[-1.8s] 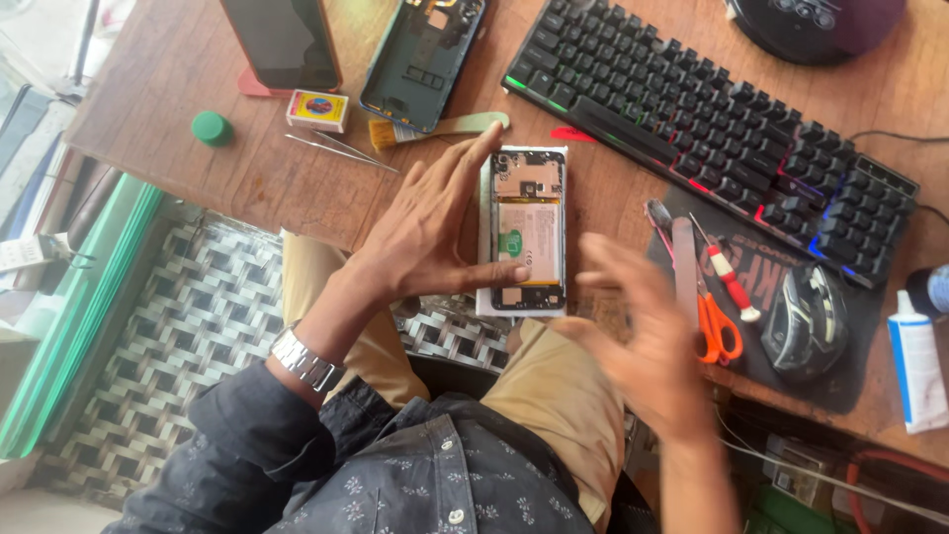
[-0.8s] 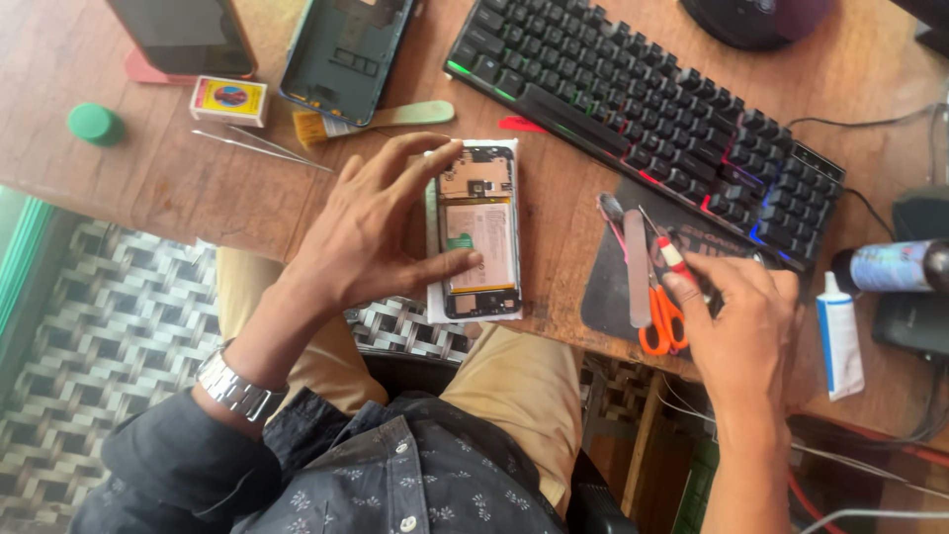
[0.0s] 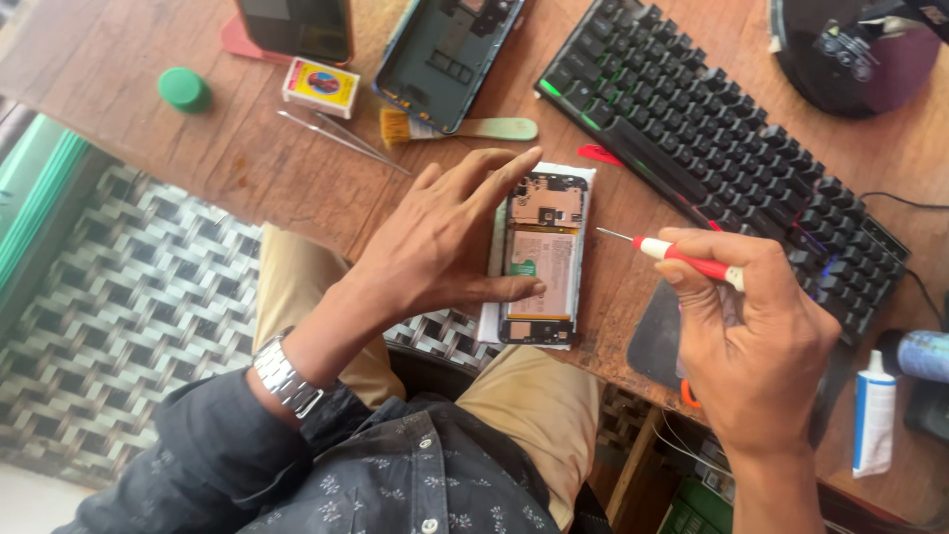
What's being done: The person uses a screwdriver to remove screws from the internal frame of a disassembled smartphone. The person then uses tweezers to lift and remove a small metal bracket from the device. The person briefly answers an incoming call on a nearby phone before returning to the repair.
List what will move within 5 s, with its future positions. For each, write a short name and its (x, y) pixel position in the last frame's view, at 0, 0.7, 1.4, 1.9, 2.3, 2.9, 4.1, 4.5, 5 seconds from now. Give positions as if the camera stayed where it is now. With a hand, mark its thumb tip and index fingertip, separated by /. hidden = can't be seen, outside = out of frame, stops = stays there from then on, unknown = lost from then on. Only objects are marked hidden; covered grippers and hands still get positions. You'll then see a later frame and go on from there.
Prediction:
red and white screwdriver: (670, 254) (606, 226) (574, 211) (575, 206) (571, 221) hidden hidden (575, 225) (566, 223)
left hand: (533, 295)/(537, 144) (537, 290)/(511, 96) (535, 294)/(513, 104) (530, 297)/(505, 111) (525, 298)/(511, 119) (524, 297)/(547, 201) (524, 301)/(542, 196) (523, 302)/(538, 196) (528, 298)/(547, 195)
right hand: (660, 259)/(693, 244) (595, 223)/(614, 209) (551, 216)/(587, 201) (553, 234)/(531, 205) (554, 240)/(556, 206) (571, 235)/(605, 189) (567, 238)/(570, 208) (564, 238)/(569, 200) (564, 228)/(570, 204)

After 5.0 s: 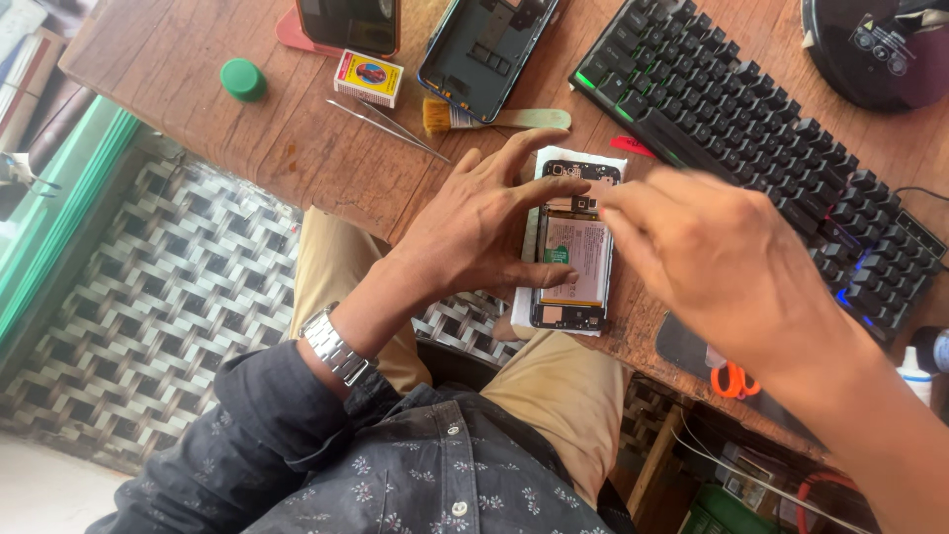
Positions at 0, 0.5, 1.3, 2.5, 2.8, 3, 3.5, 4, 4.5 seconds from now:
red and white screwdriver: (609, 206) hidden hidden (620, 302) (609, 298) (607, 296) stops
left hand: (562, 283)/(586, 184) (560, 284)/(583, 188) (564, 278)/(587, 187) (577, 211)/(579, 205) (579, 215)/(579, 211) (574, 215)/(579, 208) (572, 218)/(581, 197) (573, 219)/(573, 200) (558, 211)/(582, 185)
right hand: (606, 212)/(611, 191) (607, 222)/(623, 190) (611, 231)/(624, 202) (607, 307)/(619, 277) (588, 298)/(600, 271) stops

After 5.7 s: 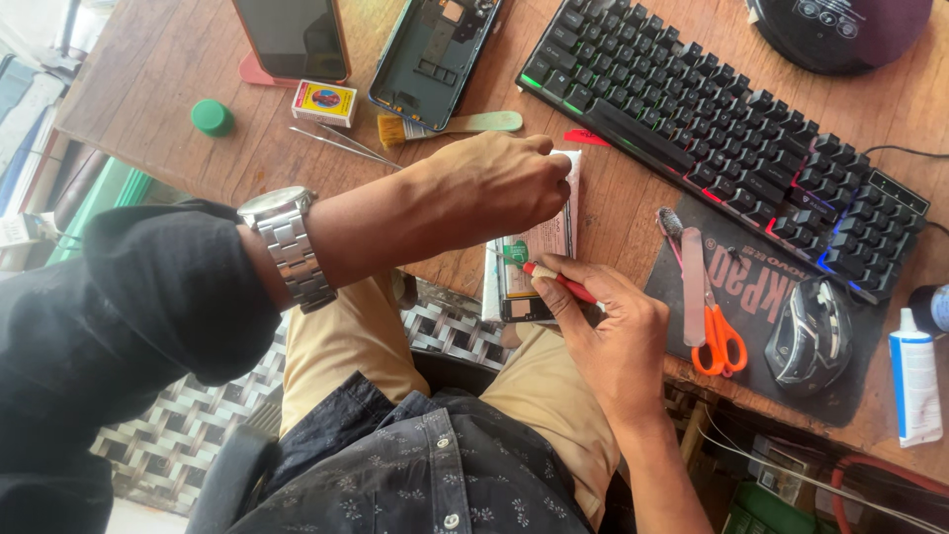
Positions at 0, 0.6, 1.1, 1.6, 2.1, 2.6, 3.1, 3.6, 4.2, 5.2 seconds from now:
red and white screwdriver: (552, 277) (553, 276) (557, 272) (600, 259) (627, 238) (549, 199) (541, 197) (540, 192) (516, 194) (533, 177)
left hand: (530, 203)/(530, 194) (460, 110)/(450, 83) (436, 96)/(424, 61) (433, 93)/(445, 35) (527, 261)/(477, 170) (538, 261)/(498, 216) (536, 262)/(497, 215) (536, 259)/(497, 212) (536, 261)/(497, 212) (537, 260)/(489, 217)
right hand: (539, 279)/(549, 257) (540, 279)/(549, 251) (545, 275)/(554, 247) (586, 261)/(608, 241) (611, 242)/(642, 238) (549, 207)/(560, 187) (538, 204)/(546, 177) (537, 198)/(544, 175) (517, 208)/(534, 194) (529, 218)/(525, 197)

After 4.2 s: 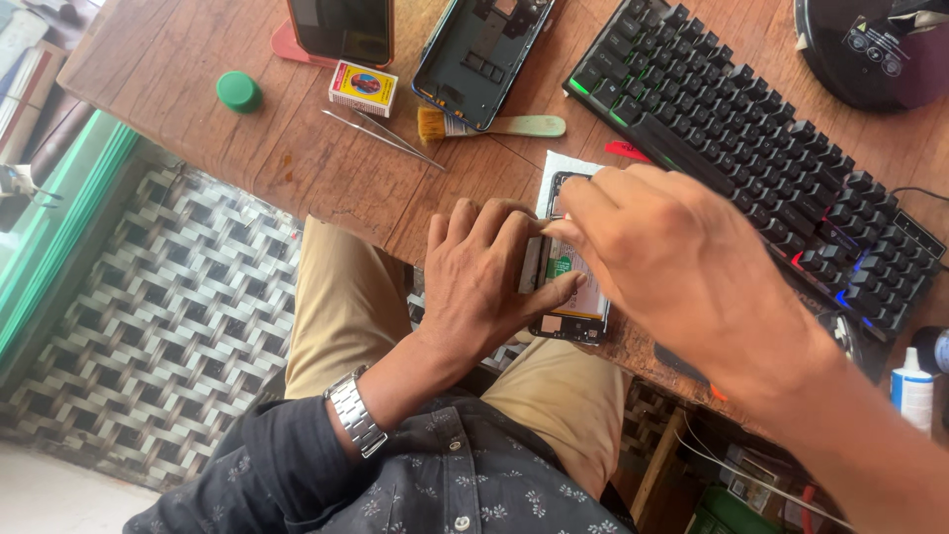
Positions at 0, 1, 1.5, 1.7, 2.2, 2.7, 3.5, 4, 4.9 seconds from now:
red and white screwdriver: (569, 218) (593, 206) hidden hidden hidden (581, 216) (625, 250) (618, 250) (616, 247)
left hand: (573, 283)/(538, 229) (573, 281)/(528, 233) (578, 283)/(536, 231) (577, 282)/(535, 230) (576, 285)/(534, 233) (571, 283)/(537, 229) (557, 224)/(539, 217) (557, 224)/(542, 220) (549, 233)/(540, 216)
right hand: (569, 233)/(588, 221) (585, 247)/(582, 224) (581, 223)/(599, 221) (565, 227)/(597, 216) (568, 227)/(600, 212) (566, 246)/(573, 201) (614, 260)/(627, 226) (603, 261)/(631, 231) (601, 258)/(632, 227)

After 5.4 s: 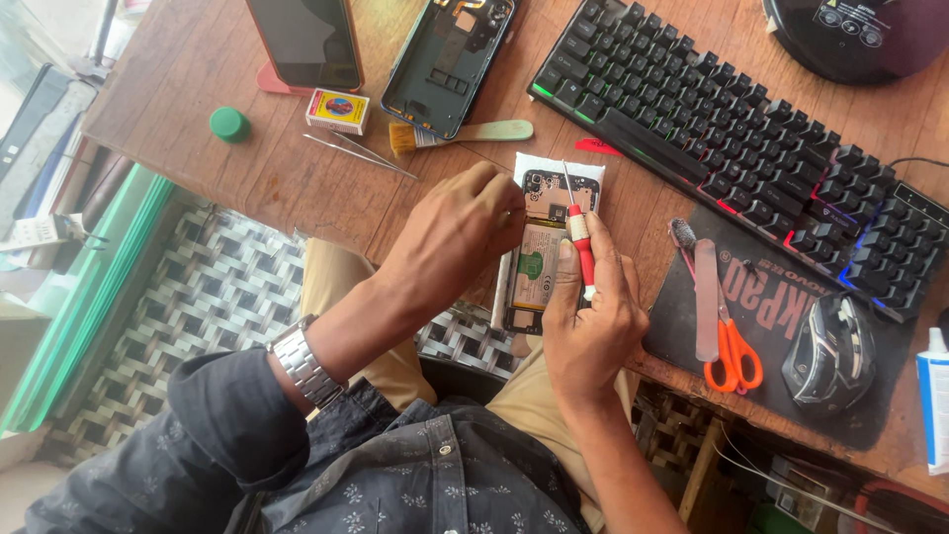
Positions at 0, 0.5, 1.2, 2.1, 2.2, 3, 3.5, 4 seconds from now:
red and white screwdriver: (580, 234) (579, 236) (576, 233) (622, 238) (644, 237) (631, 208) (619, 202) (628, 195)
left hand: (521, 218)/(510, 207) (515, 219)/(514, 203) (508, 217)/(506, 190) (448, 109)/(446, 86) (489, 184)/(489, 130) (554, 256)/(524, 178) stops
right hand: (568, 244)/(594, 211) (566, 246)/(592, 213) (563, 244)/(590, 213) (611, 246)/(633, 238) (633, 247)/(657, 246) (629, 212)/(639, 205) (613, 200)/(620, 190) (604, 203)/(654, 206)

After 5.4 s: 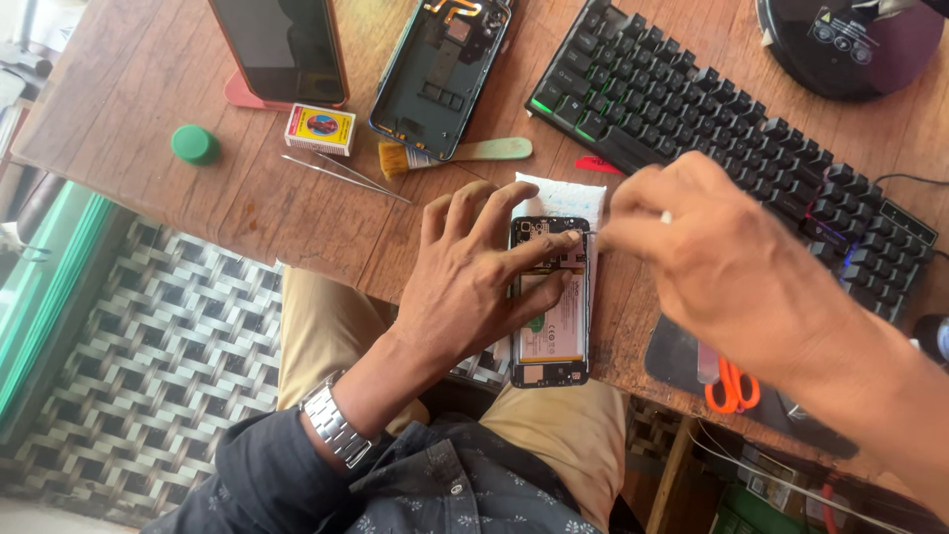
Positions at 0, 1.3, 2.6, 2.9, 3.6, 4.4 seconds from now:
red and white screwdriver: (641, 225) (637, 236) (659, 263) stops
left hand: (565, 284)/(573, 240) (567, 285)/(575, 241) (576, 240)/(564, 227) stops
right hand: (615, 242)/(613, 219) (631, 242)/(627, 222) (647, 260)/(651, 248) (649, 256)/(645, 249) stops

